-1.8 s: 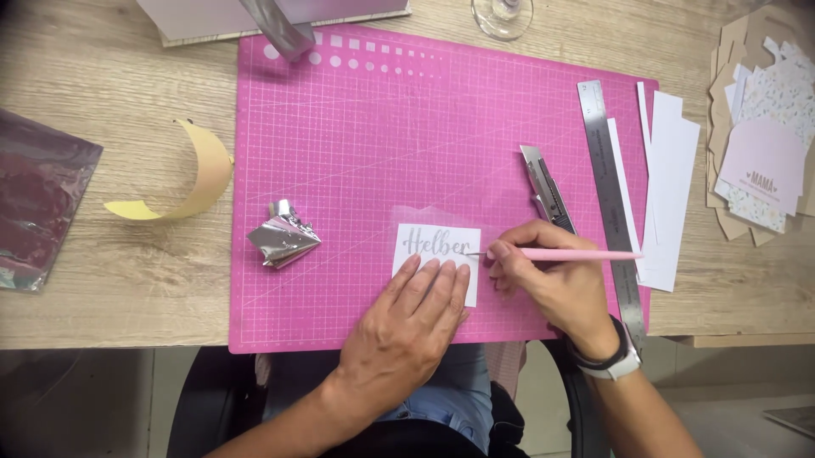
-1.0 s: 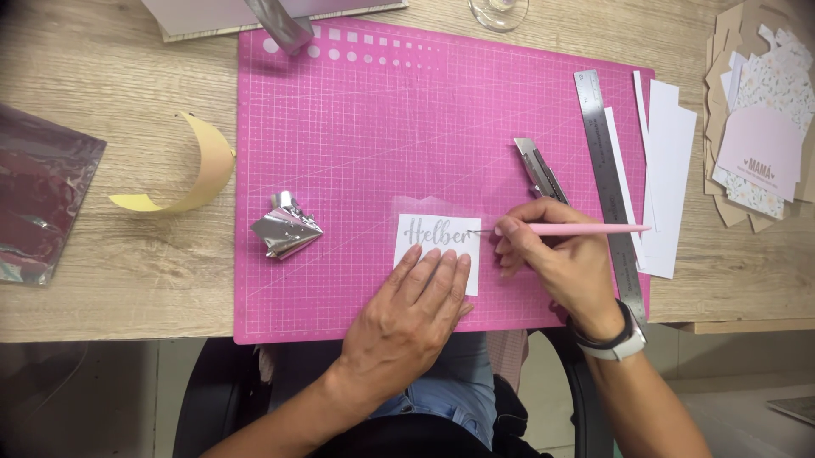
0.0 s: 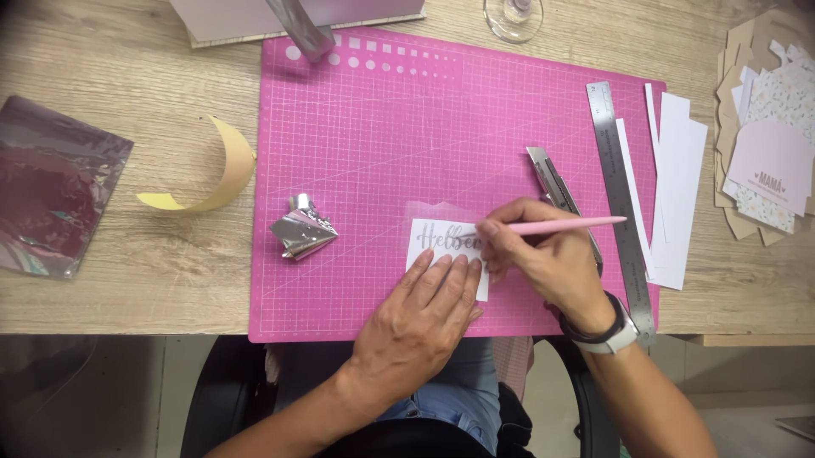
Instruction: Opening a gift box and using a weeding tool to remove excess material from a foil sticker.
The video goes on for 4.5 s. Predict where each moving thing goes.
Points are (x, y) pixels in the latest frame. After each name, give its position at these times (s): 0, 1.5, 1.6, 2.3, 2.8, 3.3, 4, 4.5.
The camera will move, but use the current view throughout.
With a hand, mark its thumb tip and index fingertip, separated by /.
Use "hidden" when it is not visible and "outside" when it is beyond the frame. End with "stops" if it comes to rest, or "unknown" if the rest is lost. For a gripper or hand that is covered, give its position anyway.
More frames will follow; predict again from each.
pink weeding tool: (541, 226) (526, 219) (517, 228) (510, 213) (504, 215) (520, 230) (567, 262) (541, 239)
left hand: (484, 303)/(481, 261) (480, 305)/(474, 267) (479, 304)/(475, 267) (478, 304)/(475, 266) (477, 302)/(476, 262) (479, 303)/(477, 263) (452, 272)/(472, 254) (478, 276)/(480, 230)
right hand: (490, 226)/(484, 227) (466, 231)/(464, 230) (460, 235)/(460, 236) (448, 228)/(448, 227) (440, 226)/(441, 227) (466, 237)/(466, 239) (537, 231)/(531, 207) (494, 240)/(516, 201)

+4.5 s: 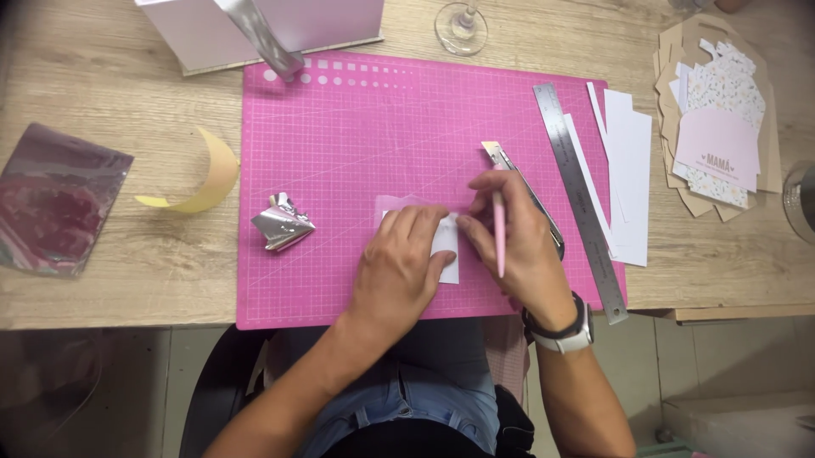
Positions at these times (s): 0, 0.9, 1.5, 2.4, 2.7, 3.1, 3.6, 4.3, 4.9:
pink weeding tool: (499, 216) (468, 179) (459, 169) (498, 239) (495, 246) (493, 253) (492, 251) (493, 245) (493, 242)
clear transfer tape with foil lettering: (416, 214) (412, 219) (407, 214) stops
left hand: (449, 258)/(446, 214) (460, 294)/(449, 252) (409, 256)/(423, 240) (390, 214)/(374, 183) (397, 214)/(375, 152) (398, 216)/(381, 155) (397, 217)/(383, 160) stops
right hand: (459, 221)/(473, 183) (427, 190)/(432, 163) (419, 177)/(421, 147) (446, 225)/(446, 211) (444, 223)/(453, 218) (444, 222)/(453, 223) stops

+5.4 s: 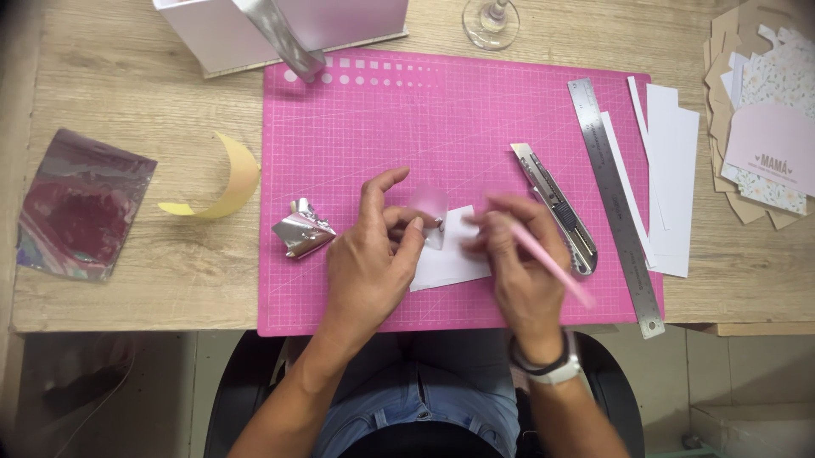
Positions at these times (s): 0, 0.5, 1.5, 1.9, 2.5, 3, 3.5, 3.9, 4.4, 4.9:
pink weeding tool: (535, 249) (482, 237) (476, 238) (465, 239) (719, 274) (534, 244) (527, 248) (581, 242) (604, 201) (632, 236)
clear transfer tape with foil lettering: (425, 218) (422, 215) (423, 215) (422, 219) (409, 229) (393, 227) (367, 228) (347, 209) (480, 245) (546, 176)
left hand: (416, 227)/(404, 170) (414, 227)/(402, 169) (415, 229)/(403, 170) (414, 227)/(402, 169) (406, 227)/(389, 180) (380, 228)/(357, 174) (344, 233)/(325, 181) (338, 232)/(307, 193) (479, 302)/(485, 290) (449, 268)/(413, 202)
right hand: (480, 216)/(480, 212) (449, 211)/(445, 214) (452, 212)/(449, 215) (448, 213)/(436, 217) (703, 242)/(718, 231) (483, 228)/(475, 222) (475, 230)/(467, 225) (544, 218)/(505, 232) (489, 227)/(489, 220) (603, 162)/(613, 156)

